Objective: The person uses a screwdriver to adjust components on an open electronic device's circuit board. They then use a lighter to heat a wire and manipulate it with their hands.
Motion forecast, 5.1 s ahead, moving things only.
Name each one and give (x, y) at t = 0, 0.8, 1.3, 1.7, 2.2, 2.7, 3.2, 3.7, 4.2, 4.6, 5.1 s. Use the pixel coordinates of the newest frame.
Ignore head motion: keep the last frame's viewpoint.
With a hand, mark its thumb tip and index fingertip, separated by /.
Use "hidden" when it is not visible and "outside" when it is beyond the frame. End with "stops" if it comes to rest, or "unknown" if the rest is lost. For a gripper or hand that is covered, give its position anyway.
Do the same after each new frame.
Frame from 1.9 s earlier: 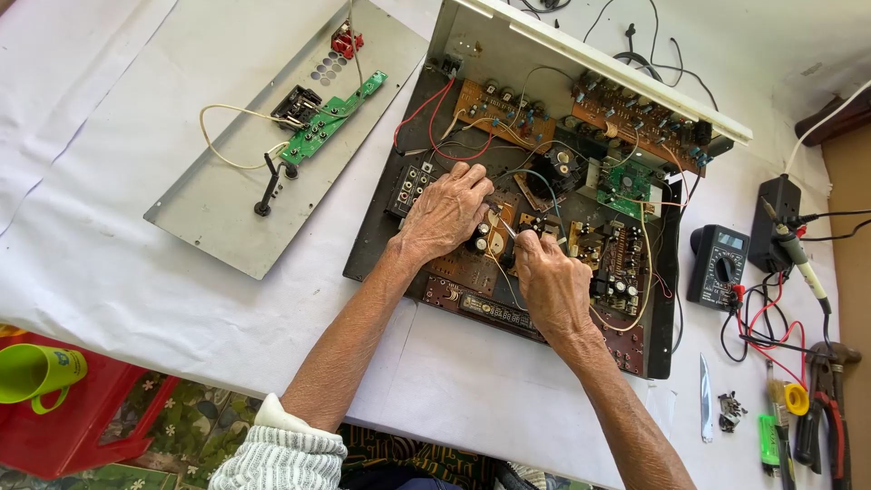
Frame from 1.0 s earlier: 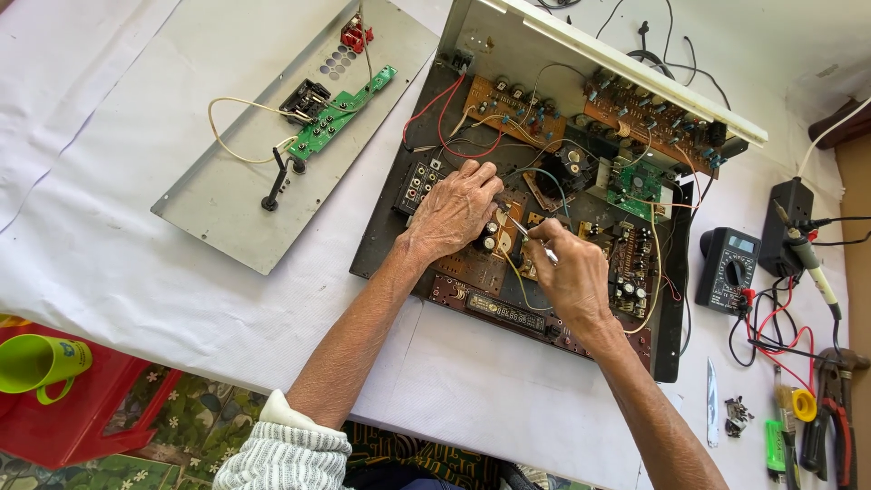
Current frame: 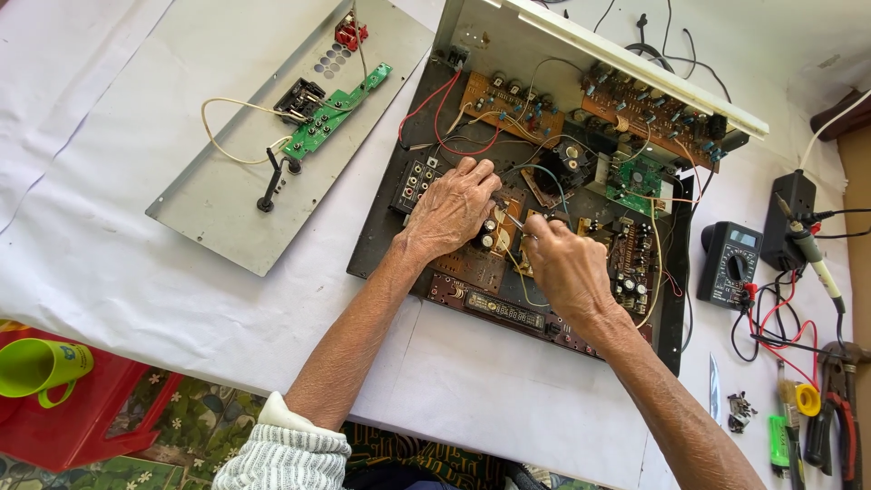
thin silver screwdriver: (520, 225) (508, 223) (508, 226) (515, 226) (523, 203) (528, 222) (568, 201) (577, 192) (579, 192) (551, 210) (550, 203)
left hand: (489, 202)/(489, 192) (490, 200)/(491, 193) (490, 199)/(489, 192) (491, 200)/(490, 192) (489, 199)/(490, 195) (490, 198)/(493, 195) (489, 199)/(495, 191) (493, 195)/(501, 188) (553, 147)/(563, 132) (503, 171)/(502, 172) (479, 191)/(478, 174)
right hand: (532, 239)/(528, 235) (526, 251)/(519, 243) (524, 255)/(516, 244) (525, 238)/(524, 235) (537, 211)/(528, 209) (544, 230)/(537, 225) (583, 209)/(576, 206) (594, 205)/(586, 201) (598, 203)/(590, 198) (566, 216)/(558, 215) (569, 207)/(560, 206)

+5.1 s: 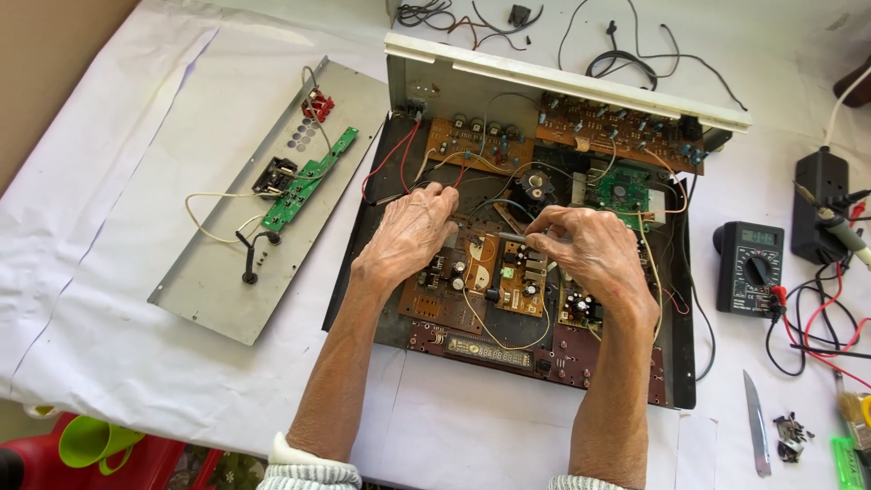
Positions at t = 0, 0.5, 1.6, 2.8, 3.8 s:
thin silver screwdriver: (514, 237) (513, 222) (510, 213) (514, 237) (515, 241)
left hand: (449, 232)/(446, 216) (346, 177)/(352, 168) (403, 266)/(408, 217) (450, 252)/(456, 236) (450, 246)/(461, 236)
right hand: (533, 239)/(526, 238) (533, 233)/(527, 227) (533, 219)/(528, 213) (529, 237)/(525, 234) (530, 245)/(530, 239)

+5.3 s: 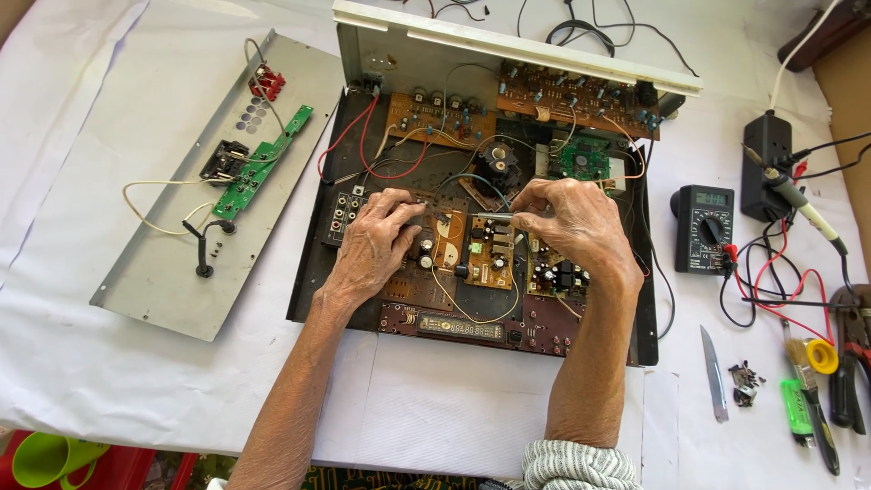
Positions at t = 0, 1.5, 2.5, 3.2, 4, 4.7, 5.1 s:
thin silver screwdriver: (498, 215) (492, 207) (551, 252) (569, 275) (563, 286) (566, 281) (554, 284)
left hand: (417, 226)/(423, 212) (416, 228)/(422, 213) (405, 209)/(415, 199) (510, 323)/(493, 320) (492, 277)/(483, 282) (507, 303)/(490, 305) (505, 289)/(501, 283)
right hand: (513, 220)/(511, 217) (507, 210)/(504, 208) (557, 258)/(561, 250) (569, 282)/(570, 272) (567, 289)/(563, 285) (574, 285)/(571, 282) (556, 288)/(553, 282)

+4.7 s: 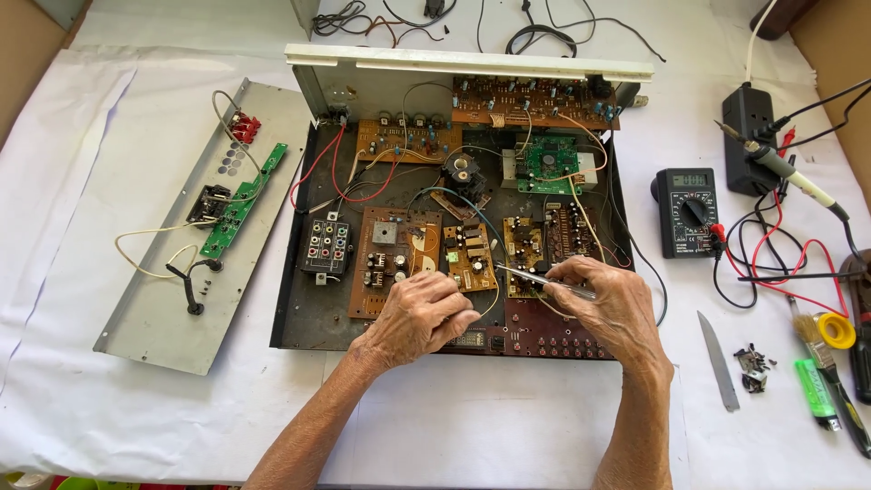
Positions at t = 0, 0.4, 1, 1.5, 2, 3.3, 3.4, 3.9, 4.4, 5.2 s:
thin silver screwdriver: (539, 280) (529, 285) (531, 284) (525, 288) (514, 299) (500, 293) (499, 296) (503, 294) (510, 293) (500, 299)
left hand: (478, 309)/(466, 312) (476, 295)/(473, 290) (461, 290)/(475, 261) (468, 282)/(479, 259) (478, 270)/(479, 228) (470, 264)/(474, 248) stops
right hand: (547, 284)/(545, 281) (530, 288)/(527, 283) (531, 287)/(531, 283) (523, 291)/(521, 287) (516, 307)/(513, 302) (514, 300)/(512, 295) (515, 301)/(510, 295) (516, 303)/(510, 295) (514, 302)/(511, 296) (518, 309)/(513, 307)

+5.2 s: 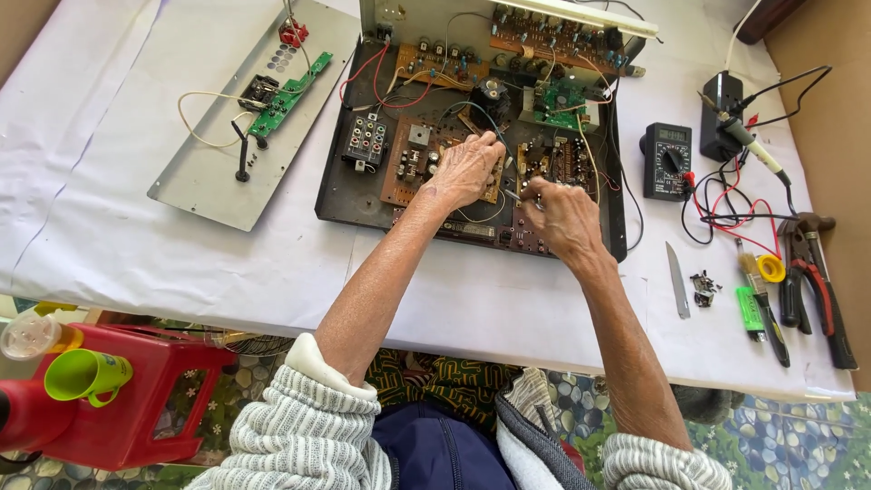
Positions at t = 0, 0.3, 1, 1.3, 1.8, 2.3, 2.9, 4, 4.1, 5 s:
thin silver screwdriver: (517, 197) (530, 226) (545, 260) (539, 225) (532, 219) (517, 208) (508, 205) stops
right hand: (531, 207)/(527, 206) (544, 245)/(542, 234) (559, 261)/(552, 253) (543, 233)/(537, 224) (538, 231)/(535, 222) (522, 216)/(521, 213) (516, 215)/(514, 214) stops

